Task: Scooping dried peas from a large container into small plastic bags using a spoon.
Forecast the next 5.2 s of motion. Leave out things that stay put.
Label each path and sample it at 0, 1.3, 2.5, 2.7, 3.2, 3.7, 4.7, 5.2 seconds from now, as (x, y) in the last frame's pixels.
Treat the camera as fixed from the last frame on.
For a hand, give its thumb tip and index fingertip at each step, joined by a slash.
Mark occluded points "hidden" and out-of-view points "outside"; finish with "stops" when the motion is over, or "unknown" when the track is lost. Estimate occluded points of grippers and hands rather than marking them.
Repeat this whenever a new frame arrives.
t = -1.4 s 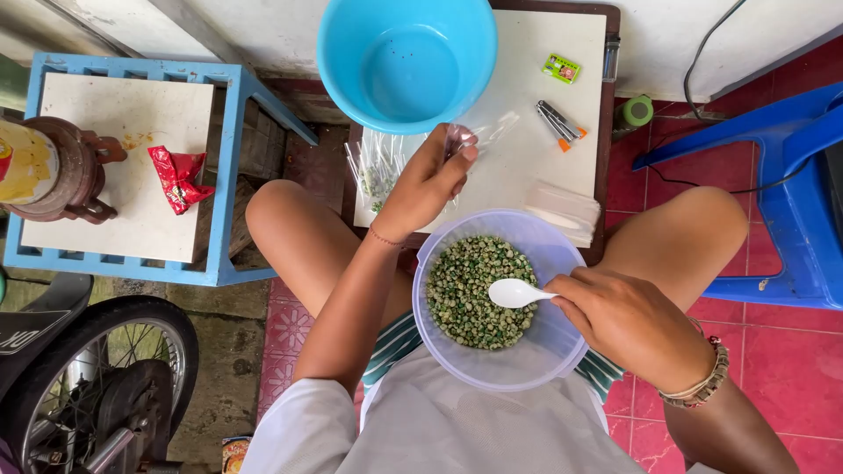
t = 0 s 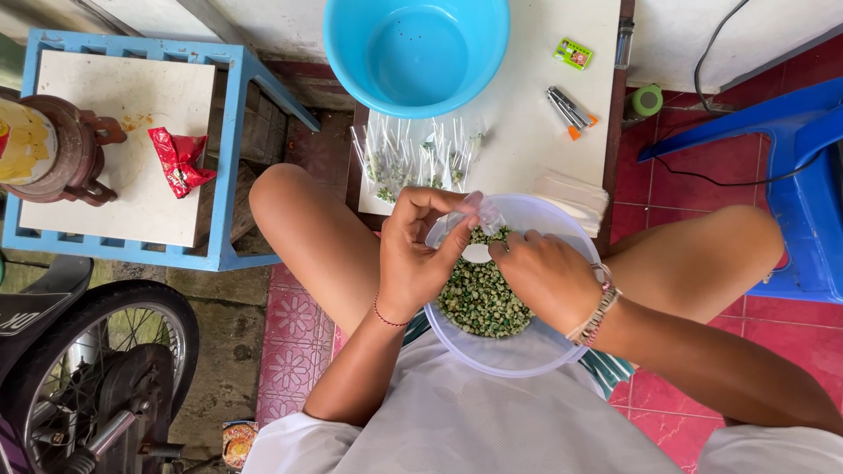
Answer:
white plastic spoon: (479, 253) (481, 269) (497, 279) (509, 304) (566, 288) (591, 256) (591, 251) (503, 276)
small clear plastic bag: (487, 215) (499, 221) (524, 227) (524, 229) (522, 233) (523, 230) stops
left hand: (477, 220)/(451, 212) (491, 223)/(482, 212) (506, 238)/(520, 232) (513, 240)/(509, 221) (518, 247)/(507, 243) (518, 246)/(502, 241) (519, 245)/(505, 245) (524, 238)/(505, 230)
right hand: (518, 254)/(508, 255) (506, 262)/(501, 262) (519, 269)/(528, 279) (555, 298)/(549, 298) (629, 296)/(593, 288) (652, 267)/(635, 266) (648, 260)/(626, 259) (551, 278)/(539, 285)

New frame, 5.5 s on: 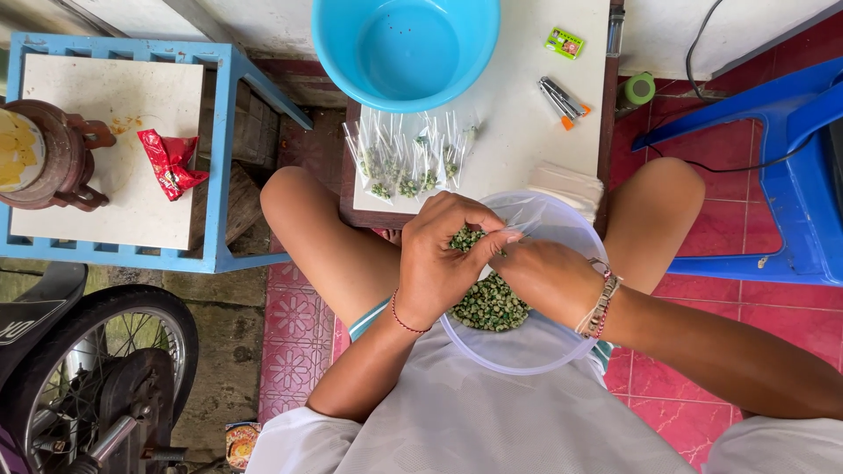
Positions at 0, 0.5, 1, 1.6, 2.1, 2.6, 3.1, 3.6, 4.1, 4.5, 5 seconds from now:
white plastic spoon: (486, 273) (485, 277) (486, 272) (483, 280) (489, 277) (541, 291) (595, 197) (604, 203) (484, 270) hidden hidden
right hand: (524, 264)/(507, 265) (521, 264)/(508, 275) (519, 267)/(506, 271) (520, 269)/(512, 280) (516, 266)/(515, 274) (595, 293)/(577, 294) (674, 198)/(641, 189) (685, 204)/(657, 204) (521, 261)/(501, 261) (511, 266)/(502, 272) (509, 274)/(502, 267)

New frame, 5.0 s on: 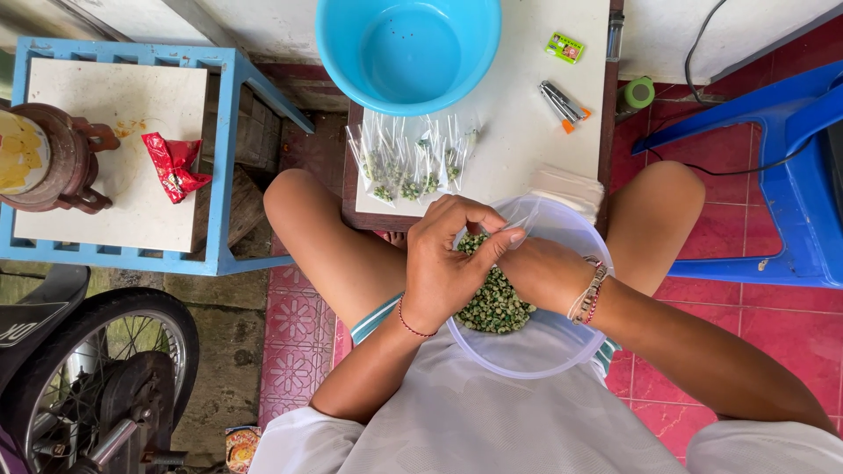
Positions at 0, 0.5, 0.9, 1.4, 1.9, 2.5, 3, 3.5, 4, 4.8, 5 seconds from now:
white plastic spoon: hidden hidden (498, 275) (572, 274) (607, 207) (578, 193) (611, 166) (485, 283) (480, 289) (513, 280) (510, 284)
left hand: (523, 229)/(500, 224) (527, 234)/(505, 226) (528, 235)/(504, 227) (527, 240)/(504, 237) (532, 241)/(507, 238) (532, 242)/(508, 240) (519, 232)/(498, 232) (517, 226)/(494, 219) stops
right hand: (511, 276)/(505, 269) (515, 275)/(508, 269) (528, 278)/(504, 270) (631, 286)/(613, 279) (683, 212)/(657, 210) (659, 203)/(663, 214) (684, 182)/(659, 168) (519, 272)/(501, 277) (511, 277)/(498, 284) (539, 268)/(538, 276) (538, 276)/(536, 284)

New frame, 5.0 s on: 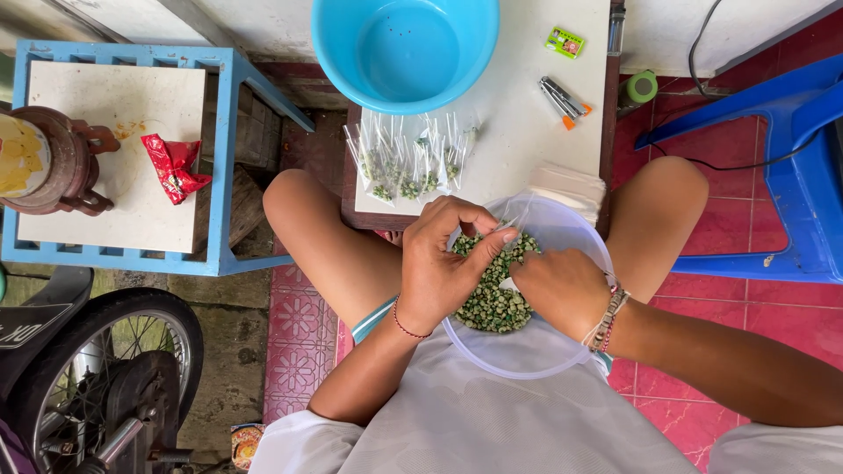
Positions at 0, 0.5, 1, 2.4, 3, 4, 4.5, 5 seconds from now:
white plastic spoon: (510, 283) (509, 281) (496, 270) (599, 196) (577, 198) (555, 275) (480, 270) (478, 273)
left hand: (513, 228)/(491, 224) (515, 230)/(494, 223) (516, 230)/(492, 223) (526, 242)/(500, 237) (528, 245)/(502, 240) (505, 222)/(489, 218) stops
right hand: (538, 276)/(536, 283) (541, 266)/(533, 275) (525, 265)/(528, 269) (662, 196)/(646, 188) (642, 201)/(641, 203) (655, 285)/(612, 284) (512, 264)/(499, 266) (509, 264)/(490, 264)

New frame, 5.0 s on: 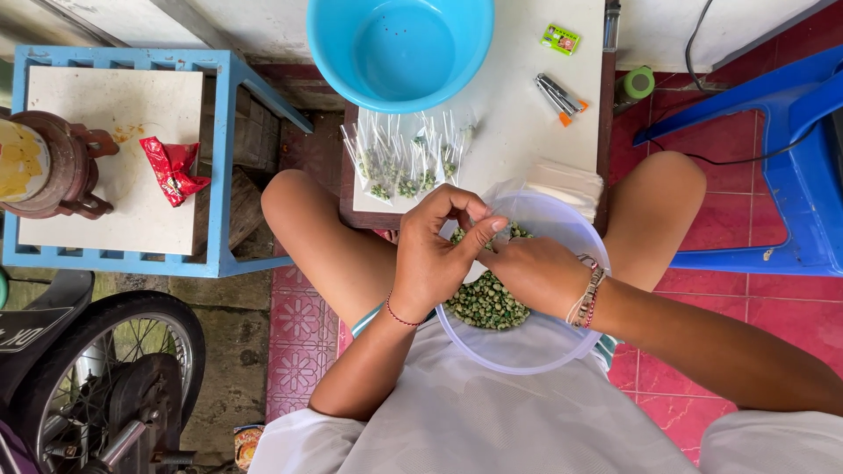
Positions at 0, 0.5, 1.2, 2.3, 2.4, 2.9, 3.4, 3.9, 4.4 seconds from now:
white plastic spoon: (476, 270) (475, 266) hidden (478, 272) (476, 276) (480, 281) (568, 265) (580, 181) (573, 178)
small clear plastic bag: (503, 211) (506, 213) (505, 213) (510, 216) stops
left hand: (502, 217)/(485, 214) (506, 219)/(482, 215) (506, 219)/(484, 213) (510, 222)/(490, 217) (509, 221)/(490, 216) (511, 221)/(489, 215) (514, 227)/(490, 227) stops
right hand: (506, 261)/(488, 261) (511, 267)/(492, 266) (501, 260)/(494, 260) (496, 272)/(491, 275) (494, 275)/(489, 279) (505, 279)/(502, 279) (630, 274)/(596, 261) (643, 184)/(622, 173) (636, 183)/(622, 177)

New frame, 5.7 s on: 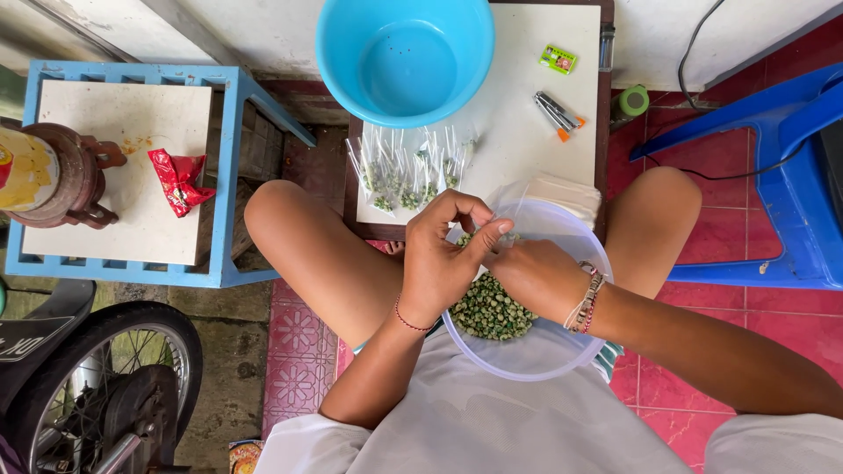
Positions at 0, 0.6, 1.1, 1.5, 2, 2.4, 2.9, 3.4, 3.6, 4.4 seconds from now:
small clear plastic bag: (510, 213) (509, 217) (519, 226) stops
left hand: (508, 219)/(486, 217) (511, 223)/(489, 220) (521, 231)/(498, 227) stops
right hand: (504, 261)/(499, 272) (495, 269)/(492, 282) (494, 281)/(493, 294) (498, 278)/(502, 282) (495, 278)/(497, 280) (490, 282)/(500, 283) (493, 286)/(499, 286) (512, 283)/(509, 288) (507, 285)/(505, 291) (506, 267)/(502, 278)

